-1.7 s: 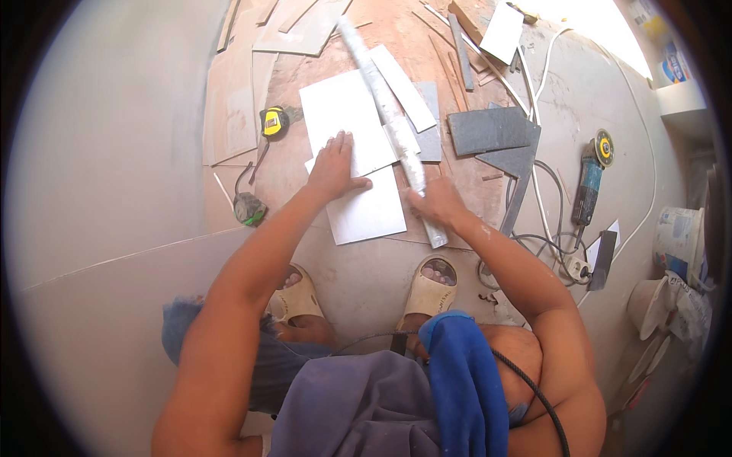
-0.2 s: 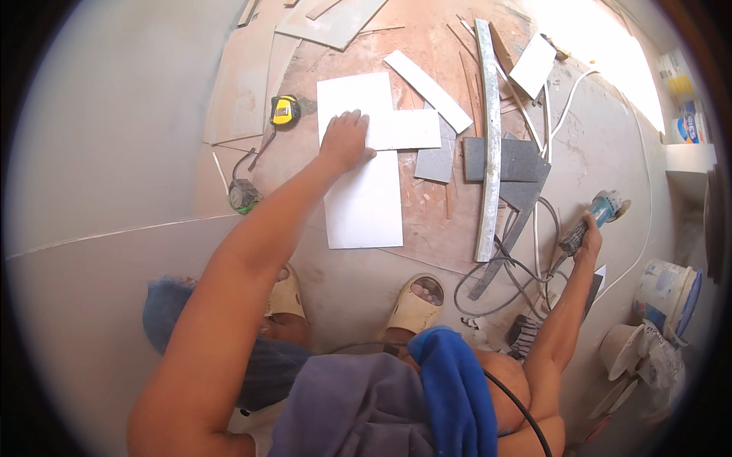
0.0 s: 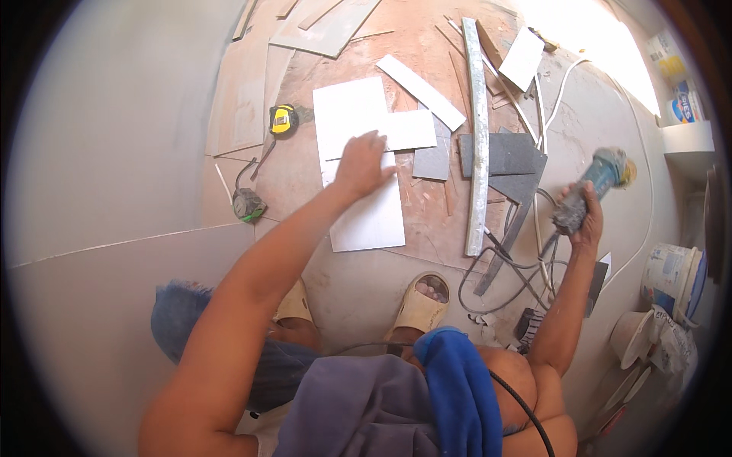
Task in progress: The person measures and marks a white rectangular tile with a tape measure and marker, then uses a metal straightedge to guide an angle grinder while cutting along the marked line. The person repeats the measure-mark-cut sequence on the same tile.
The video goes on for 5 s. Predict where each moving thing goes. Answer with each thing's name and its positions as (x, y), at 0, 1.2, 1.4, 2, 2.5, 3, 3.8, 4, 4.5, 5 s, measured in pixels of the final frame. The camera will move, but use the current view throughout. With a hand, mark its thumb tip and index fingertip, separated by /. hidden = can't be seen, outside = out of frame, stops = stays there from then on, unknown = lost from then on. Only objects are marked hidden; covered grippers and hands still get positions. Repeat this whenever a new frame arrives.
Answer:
teal angle grinder: (594, 186) (388, 141) (392, 141) (381, 139) (382, 140) (382, 140) (381, 141) (381, 143) (382, 147) (383, 151)
small white rectangular tile: (373, 130) (373, 130) (373, 130) (360, 136) stops
left hand: (394, 169)/(382, 138) (374, 218)/(366, 201) (355, 177)/(348, 147) (342, 161)/(343, 124) stops
right hand: (581, 185)/(571, 186) (367, 163)/(393, 148) (370, 162)/(396, 148) (363, 164)/(388, 151) (365, 166)/(390, 153) (369, 166)/(392, 151) (368, 167)/(392, 154) (368, 169)/(391, 156) (369, 173)/(388, 162) (370, 179)/(392, 167)

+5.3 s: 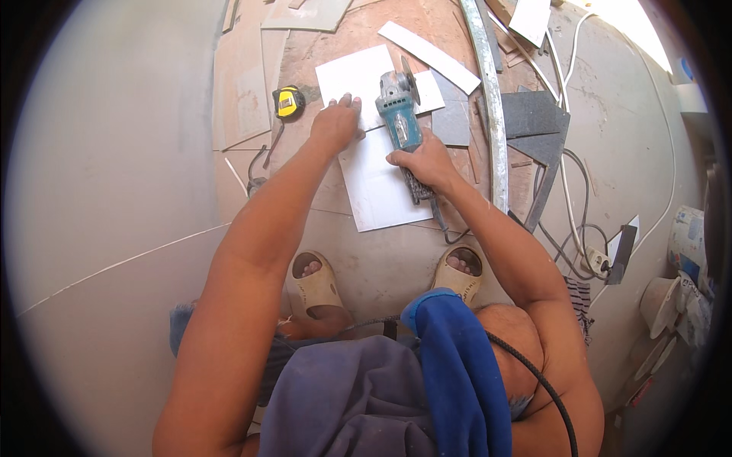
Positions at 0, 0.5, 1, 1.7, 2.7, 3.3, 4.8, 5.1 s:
teal angle grinder: (403, 128) (405, 138) (409, 144) (409, 144) (401, 122) (407, 133) (443, 129) (469, 121)
left hand: (357, 136)/(355, 99) (357, 136)/(354, 99) (356, 136)/(354, 99) (356, 136)/(354, 100) (356, 137)/(353, 100) (355, 136)/(352, 100) (391, 163)/(380, 136) (465, 217)/(451, 197)
right hand: (392, 157)/(411, 140) (396, 168)/(414, 146) (400, 178)/(422, 138) (399, 174)/(415, 148) (391, 151)/(410, 136) (395, 163)/(413, 145) (431, 158)/(445, 141) (452, 147)/(465, 131)

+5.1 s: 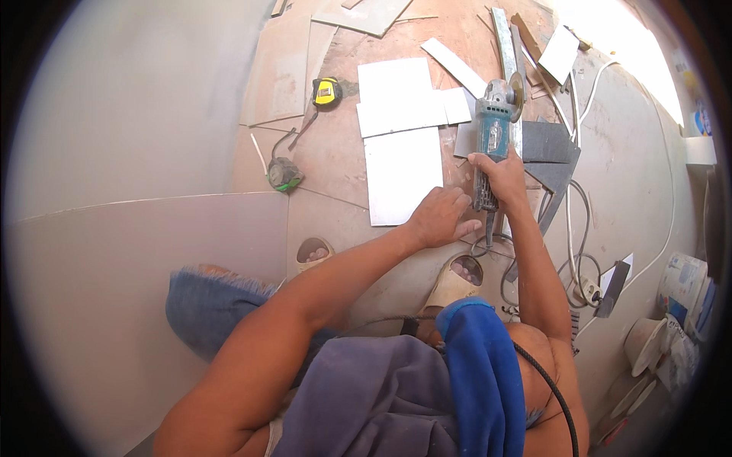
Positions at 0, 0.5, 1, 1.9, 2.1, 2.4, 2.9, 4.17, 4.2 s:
teal angle grinder: (494, 136) (476, 140) (486, 135) (601, 172) (598, 168) (600, 172) (606, 174) stops
small white rectangular tile: (400, 114) (400, 114) (400, 114) (403, 111) (397, 108) (393, 114) (425, 131) (455, 133) (457, 132)
left hand: (475, 227)/(465, 206) (467, 224)/(453, 210) (469, 218)/(460, 198) (379, 133)/(374, 99) (377, 131)/(369, 93) (383, 127)/(361, 105) (421, 129)/(429, 143) (443, 132)/(435, 143) (444, 132)/(437, 143)
right hand: (474, 159)/(486, 149) (461, 165)/(477, 140) (476, 158)/(499, 145) (588, 177)/(607, 187) (586, 175)/(605, 185) (587, 182)/(601, 195) (542, 158)/(541, 158) (472, 163)/(475, 167) (475, 162)/(476, 166)

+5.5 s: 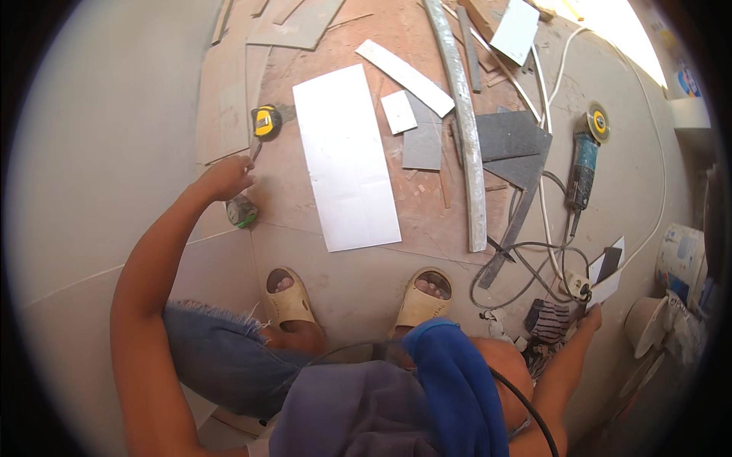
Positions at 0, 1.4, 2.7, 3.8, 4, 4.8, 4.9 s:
green tape measure: (241, 211) (252, 222) (309, 261) (284, 258) stops
black marker with white end: (500, 249) (499, 234) (368, 223) (427, 209) (426, 206) (440, 214) (444, 214)
left hand: (250, 178)/(246, 168) (263, 221)/(253, 219) (337, 258)/(328, 250) (311, 245)/(299, 243) stops
right hand: (594, 307)/(589, 308) (501, 237)/(504, 232) (369, 228)/(375, 221) (415, 216)/(427, 216) (417, 211)/(427, 215) (435, 174)/(433, 190) (434, 176)/(435, 191)

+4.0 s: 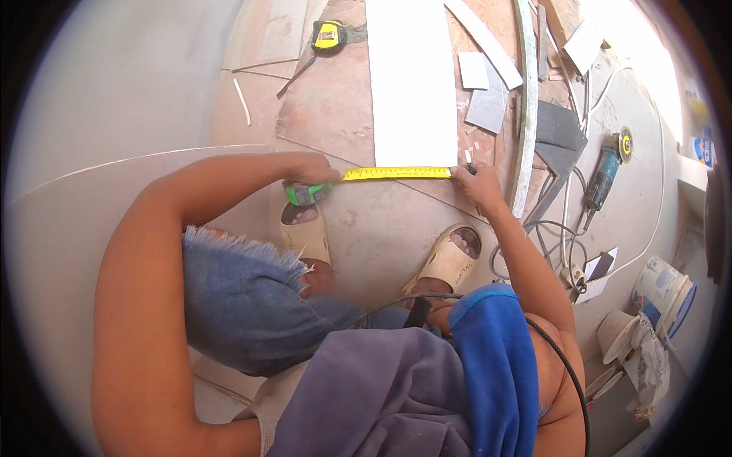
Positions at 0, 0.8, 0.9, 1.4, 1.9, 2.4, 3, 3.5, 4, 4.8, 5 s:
green tape measure: (307, 192) (308, 190) (309, 189) (306, 184) (307, 184) (306, 181) (306, 181) (307, 181) (299, 158) (320, 117) (316, 144)
black marker with white end: (471, 165) (498, 173) (500, 174) (485, 154) (477, 173) (478, 172) (478, 176) (478, 177) (481, 157) (485, 132) (466, 145)
left hand: (342, 178)/(321, 177) (344, 178)/(320, 177) (343, 178)/(320, 176) (343, 176)/(319, 173) (342, 174)/(318, 172) (342, 172)/(317, 171) (344, 172)/(320, 170) (342, 172)/(321, 171) (333, 143)/(313, 143) (339, 126)/(317, 109) (356, 141)/(334, 125)
right hand: (456, 169)/(462, 175) (489, 136)/(481, 151) (488, 138)/(482, 153) (478, 157)/(483, 158) (478, 187)/(482, 183) (478, 189)/(484, 188) (477, 192)/(483, 191) (478, 190)/(483, 187) (483, 168)/(491, 169) (495, 128)/(498, 142) (471, 135)/(473, 144)

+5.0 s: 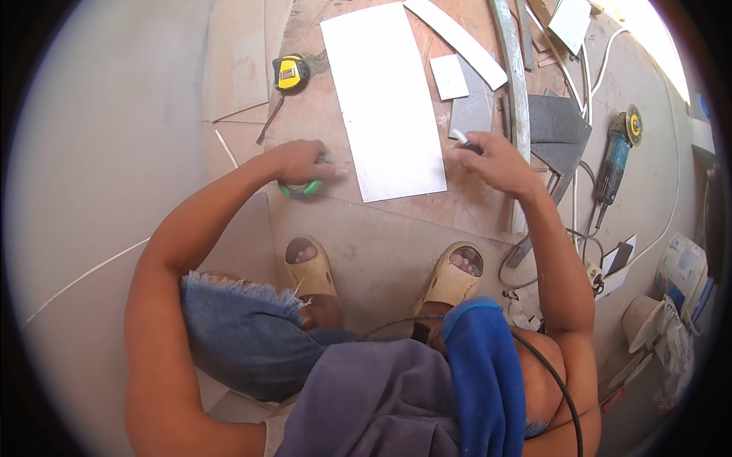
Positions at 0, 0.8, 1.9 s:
green tape measure: (302, 184) (307, 214) (292, 217)
black marker with white end: (468, 143) (475, 169) (471, 166)
left hand: (340, 175)/(319, 157) (341, 204)/(326, 205) (325, 205)/(304, 204)
right hand: (453, 155)/(460, 160) (458, 175)/(462, 182) (465, 176)/(467, 172)

